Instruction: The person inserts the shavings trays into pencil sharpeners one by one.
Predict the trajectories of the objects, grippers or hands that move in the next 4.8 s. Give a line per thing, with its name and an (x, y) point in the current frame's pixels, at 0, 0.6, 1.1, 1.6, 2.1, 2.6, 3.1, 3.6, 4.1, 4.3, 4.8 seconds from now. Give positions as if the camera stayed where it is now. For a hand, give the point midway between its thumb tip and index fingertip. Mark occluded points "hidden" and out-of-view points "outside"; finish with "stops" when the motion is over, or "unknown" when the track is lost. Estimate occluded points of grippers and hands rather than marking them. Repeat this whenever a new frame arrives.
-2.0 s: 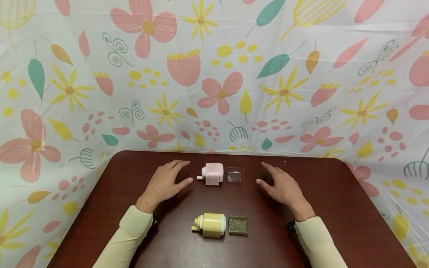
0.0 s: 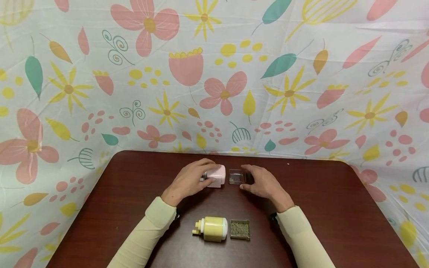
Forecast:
clear empty shavings tray: (237, 176) (237, 176) (236, 178) (233, 179) (232, 179) (230, 179) stops
right hand: (248, 176) (248, 176) (247, 178) (244, 179) (242, 179) (240, 179) (238, 179) stops

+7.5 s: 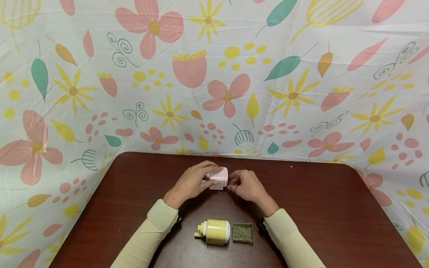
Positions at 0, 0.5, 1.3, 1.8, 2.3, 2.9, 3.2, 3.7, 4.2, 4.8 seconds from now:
left hand: (227, 176) (226, 176) (227, 175) (226, 176) (226, 175) (225, 175) (223, 173) (220, 176) (224, 191) (228, 217)
right hand: (235, 183) (234, 184) (234, 184) (233, 184) (233, 184) (234, 184) (236, 182) (243, 185) (250, 198) (248, 218)

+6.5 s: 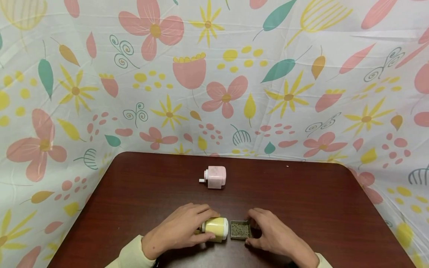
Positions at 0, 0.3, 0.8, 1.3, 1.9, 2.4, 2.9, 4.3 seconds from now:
tray filled with shavings: (240, 229) (239, 230) (236, 230) (234, 231) (233, 232) stops
right hand: (252, 231) (251, 232) (248, 233) (243, 234) (241, 235) (238, 233) stops

